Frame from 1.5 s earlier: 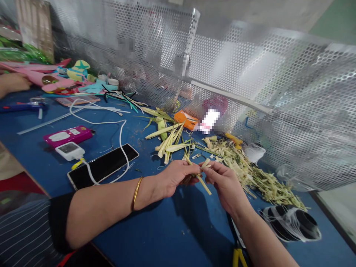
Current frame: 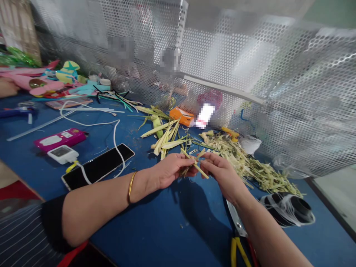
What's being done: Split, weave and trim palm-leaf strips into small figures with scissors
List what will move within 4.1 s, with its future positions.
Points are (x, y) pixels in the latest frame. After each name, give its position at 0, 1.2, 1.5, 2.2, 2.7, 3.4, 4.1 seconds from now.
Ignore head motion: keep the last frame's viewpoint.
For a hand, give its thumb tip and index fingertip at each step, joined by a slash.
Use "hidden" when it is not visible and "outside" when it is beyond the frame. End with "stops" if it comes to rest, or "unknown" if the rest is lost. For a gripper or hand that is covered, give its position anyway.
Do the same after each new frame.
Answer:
woven palm-leaf figure: (195, 163) (197, 175) (203, 181) (193, 159) (194, 165) (199, 165) (193, 164)
left hand: (198, 161)/(199, 164) (202, 177)/(198, 173) (209, 183)/(205, 178) (195, 161)/(193, 158) (197, 168)/(195, 166) (201, 166)/(199, 162) (194, 166)/(194, 163)
right hand: (199, 161)/(197, 158) (198, 166)/(201, 170) (203, 169)/(206, 176) (199, 167)/(195, 175) (201, 165)/(196, 169) (198, 161)/(201, 167) (202, 164)/(197, 171)

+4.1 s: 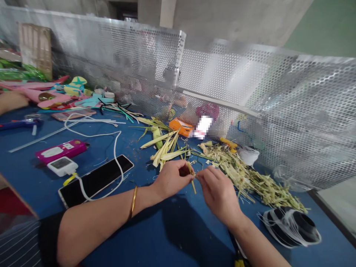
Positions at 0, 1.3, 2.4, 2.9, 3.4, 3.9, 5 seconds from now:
woven palm-leaf figure: (193, 177) (192, 172) (200, 188) (194, 169) (196, 182) (192, 224) (182, 225)
left hand: (194, 179)/(194, 176) (190, 174)/(193, 174) (204, 192)/(202, 186) (192, 170)/(192, 168) (192, 181)/(195, 182) (182, 230)/(183, 226) (178, 222)/(172, 227)
right hand: (202, 177)/(197, 184) (198, 177)/(193, 184) (202, 175)/(205, 182) (198, 173)/(200, 179) (198, 193)/(199, 205) (195, 211)/(196, 221) (191, 212)/(188, 220)

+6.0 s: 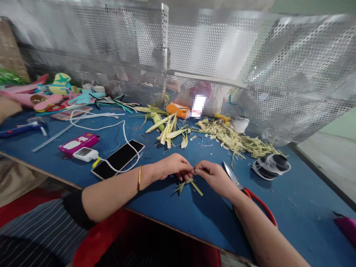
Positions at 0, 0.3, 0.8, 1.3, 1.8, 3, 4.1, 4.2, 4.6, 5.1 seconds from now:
woven palm-leaf figure: (189, 182) (189, 181) (190, 182) (190, 180) (190, 179) (191, 177) (188, 172) (188, 172) (188, 173) (192, 172)
left hand: (196, 170)/(194, 175) (195, 174)/(196, 174) (199, 174)/(196, 175) (199, 173)/(195, 172) (196, 170)/(193, 169) (187, 167)/(193, 168) (184, 162)/(189, 162) (184, 162)/(189, 161) (188, 163)/(191, 164) (193, 162)/(185, 166)
right hand: (195, 170)/(195, 175) (196, 169)/(198, 174) (200, 161)/(195, 159) (197, 171)/(196, 174) (197, 173)/(198, 177) (198, 170)/(191, 169) (203, 181)/(202, 183) (203, 179)/(202, 182) (195, 167)/(197, 174) (197, 163)/(200, 170)

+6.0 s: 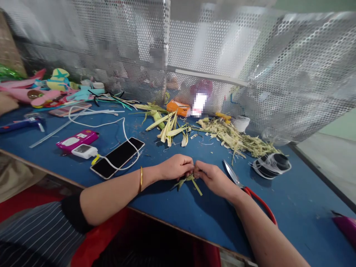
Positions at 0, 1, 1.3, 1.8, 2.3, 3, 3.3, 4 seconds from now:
woven palm-leaf figure: (191, 179) (189, 179) (189, 178) (189, 175) (190, 173) stops
left hand: (194, 167)/(190, 173) (197, 173)/(195, 175) (198, 170)/(194, 171) (195, 165)/(192, 165) (194, 167)/(191, 164) (186, 164)/(189, 165) (185, 161)/(188, 164) (189, 161)/(190, 164)
right hand: (197, 171)/(198, 177) (196, 163)/(196, 167) (197, 170)/(193, 168) (197, 166)/(200, 172) (199, 162)/(197, 165) (195, 166)/(190, 164) (194, 165)/(189, 163) (195, 165)/(194, 166)

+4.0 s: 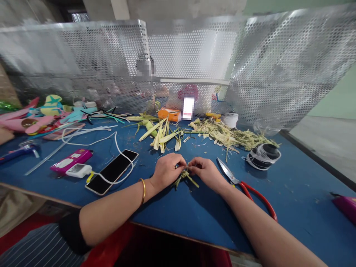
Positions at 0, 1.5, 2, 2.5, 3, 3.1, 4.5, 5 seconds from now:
woven palm-leaf figure: (185, 174) (181, 176) (180, 175) (186, 142) (182, 147) (180, 148) (173, 149) (174, 150)
red and yellow handled scissors: (239, 183) (239, 183) (239, 183) (239, 183) hidden hidden hidden (208, 174)
left hand: (183, 165)/(184, 168) (185, 165)/(182, 167) (185, 163)/(183, 165) (187, 131)/(189, 144) (185, 142)/(186, 150) (184, 143)/(186, 151) (179, 147)/(177, 154) (179, 147)/(179, 153)
right hand: (189, 168)/(189, 169) (186, 170)/(190, 175) (180, 170)/(184, 173) (187, 134)/(191, 141) (193, 138)/(194, 143) (194, 138)/(194, 143) unknown

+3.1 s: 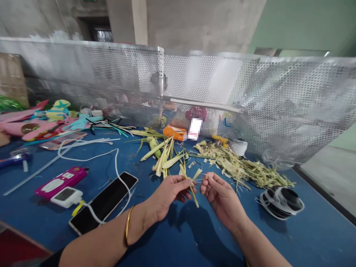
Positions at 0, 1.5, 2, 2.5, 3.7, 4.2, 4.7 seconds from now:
woven palm-leaf figure: (191, 184) (182, 185) (183, 185) (185, 185) (186, 188) stops
red and yellow handled scissors: hidden hidden (230, 239) hidden (210, 239) stops
left hand: (196, 180)/(197, 188) (189, 183)/(187, 192) (189, 182)/(188, 190) (189, 180)/(188, 191) (191, 187)/(192, 193) stops

